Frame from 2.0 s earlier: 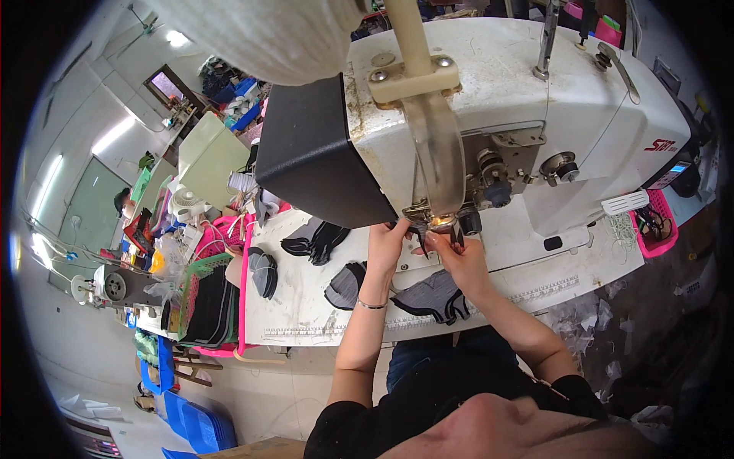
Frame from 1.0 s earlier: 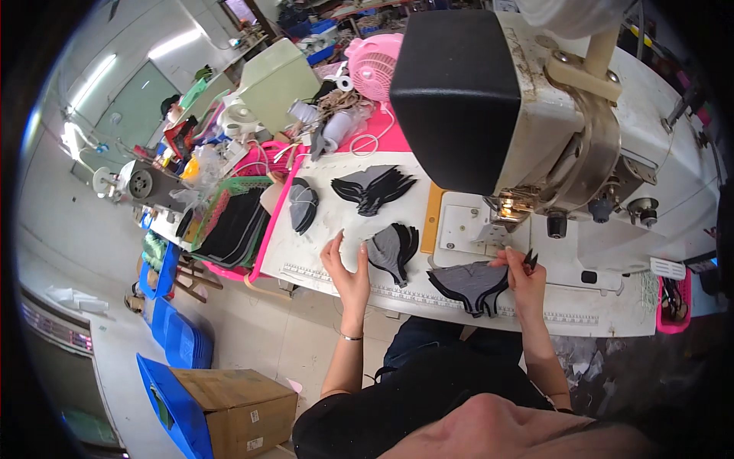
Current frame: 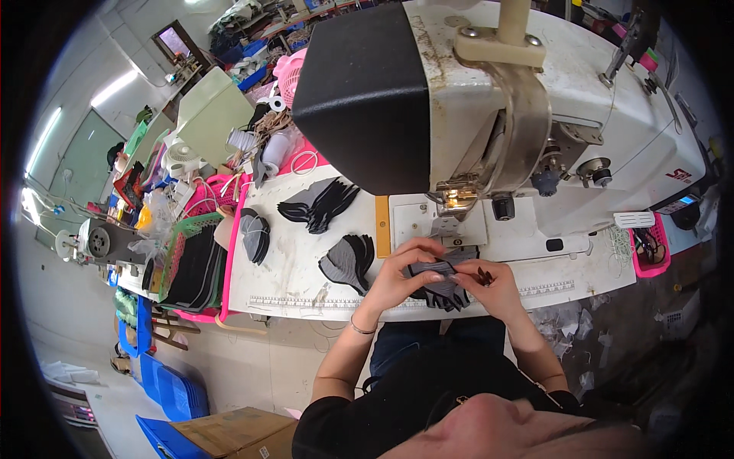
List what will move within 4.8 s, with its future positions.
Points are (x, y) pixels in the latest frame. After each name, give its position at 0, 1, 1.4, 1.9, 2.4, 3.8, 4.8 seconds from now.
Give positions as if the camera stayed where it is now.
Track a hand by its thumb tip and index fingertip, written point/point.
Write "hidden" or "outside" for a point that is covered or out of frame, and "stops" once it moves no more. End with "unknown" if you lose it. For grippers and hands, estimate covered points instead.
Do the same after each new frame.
gray fabric cup piece with black trim: (435, 271) (423, 215) stops
red-handled thread snips: (484, 277) (470, 223) (466, 224) (464, 232) (463, 228) hidden hidden
left hand: (440, 277)/(433, 267) (430, 205)/(432, 204) (429, 203)/(431, 200) (433, 209)/(434, 205) (430, 206)/(432, 204) (427, 201)/(432, 190) (431, 204)/(433, 198)
right hand: (456, 281)/(454, 271) (444, 224)/(441, 239) (441, 223)/(438, 235) (440, 229)/(436, 241) (439, 226)/(435, 240) (631, 223)/(633, 215) (576, 219)/(575, 212)

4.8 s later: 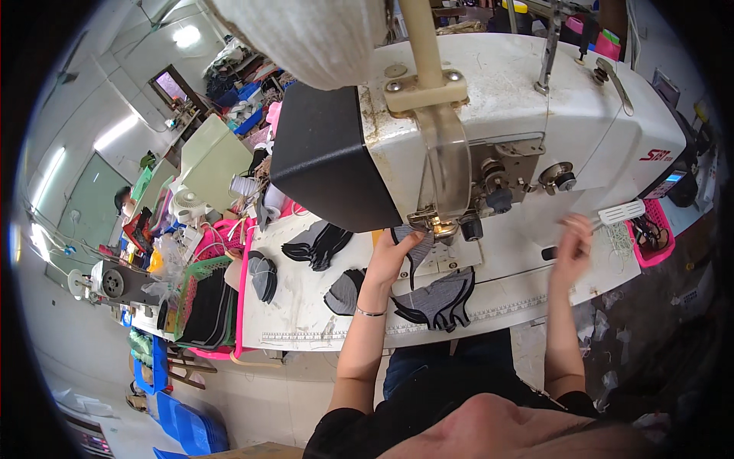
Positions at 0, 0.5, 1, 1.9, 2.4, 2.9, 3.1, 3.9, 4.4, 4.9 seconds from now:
red-handled thread snips: hidden hidden hidden (463, 266) (450, 275) (455, 271) (478, 251) (468, 248) (496, 245) (482, 249)
right hand: (562, 224)/(560, 217) (446, 244)/(461, 236) (508, 234)/(505, 231) (458, 240)/(453, 245) (444, 247)/(444, 258) (457, 244)/(451, 249) (461, 242)/(460, 242) (444, 245)/(453, 243) (475, 247)/(472, 230) (484, 246)/(471, 218)

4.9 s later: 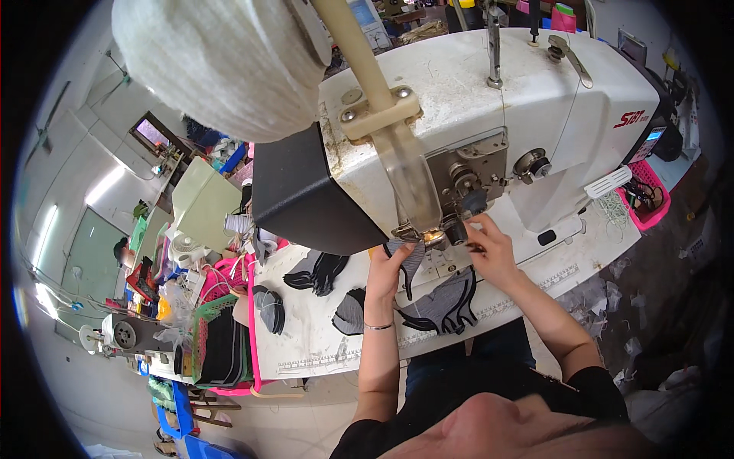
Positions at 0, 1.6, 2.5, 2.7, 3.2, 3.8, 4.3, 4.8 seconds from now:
gray fabric cup piece with black trim: (408, 255) (405, 248) (414, 269) (408, 280) (393, 331) (399, 328) (412, 310) (406, 257)
red-handled thread snips: (476, 248) (511, 265) (452, 268) (453, 271) hidden hidden (458, 296) (443, 249)
left hand: (410, 244)/(411, 235) (390, 232)/(391, 226) (413, 274)/(411, 266) (410, 289)/(407, 283) (394, 332)/(390, 322) (404, 329)/(400, 317) (423, 311)/(417, 296) (409, 241)/(412, 248)
right hand: (478, 245)/(460, 220) (503, 260)/(493, 248) (461, 264)/(453, 271) (453, 261)/(446, 266) (427, 304)/(423, 306) (426, 303)/(425, 301) (432, 301)/(434, 300) (426, 258)/(430, 270)

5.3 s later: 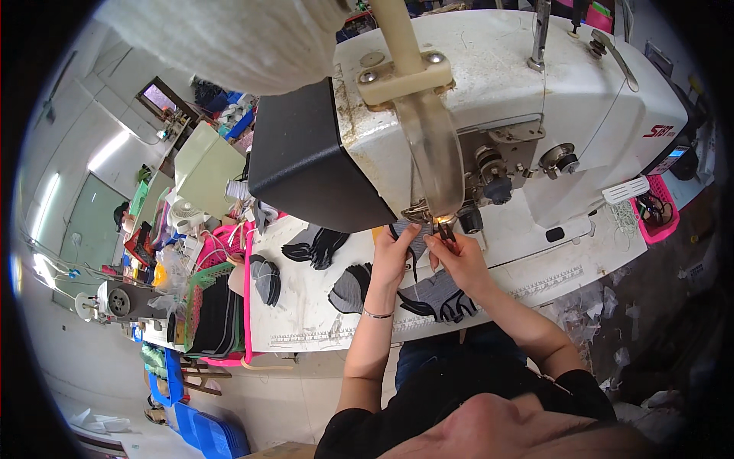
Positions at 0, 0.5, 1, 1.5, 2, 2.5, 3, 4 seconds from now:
gray fabric cup piece with black trim: (413, 236) (412, 237) (416, 234) (418, 232) (417, 234) (404, 240) (403, 282) (418, 299)
red-handled thread snips: (447, 236) (448, 236) (451, 233) (456, 234) (472, 239) (487, 210) (463, 266) (509, 213)
left hand: (414, 222)/(415, 224) (416, 223)/(415, 219) (409, 214)/(414, 213) (409, 210)/(410, 207) (408, 211)/(409, 208) (408, 230)/(409, 225) (414, 278)/(411, 273) (426, 295)/(426, 292)
right hand: (429, 240)/(431, 254) (430, 243)/(429, 253) (432, 235)/(429, 246) (438, 239)/(429, 243) (459, 233)/(443, 244) (474, 200)/(466, 202) (439, 270)/(435, 267) (492, 217)/(489, 210)

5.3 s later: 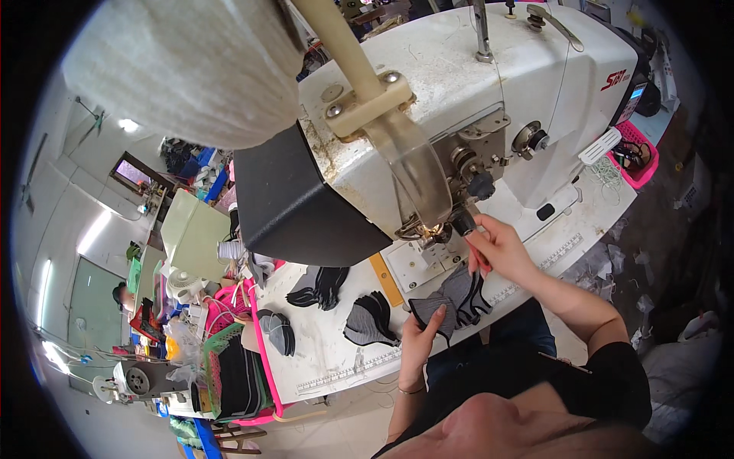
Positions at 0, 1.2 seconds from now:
gray fabric cup piece with black trim: (432, 312) (432, 296)
red-handled thread snips: (481, 252) (483, 235)
left hand: (442, 309)/(442, 307) (441, 306)/(427, 301)
right hand: (468, 235)/(461, 237) (454, 223)/(454, 242)

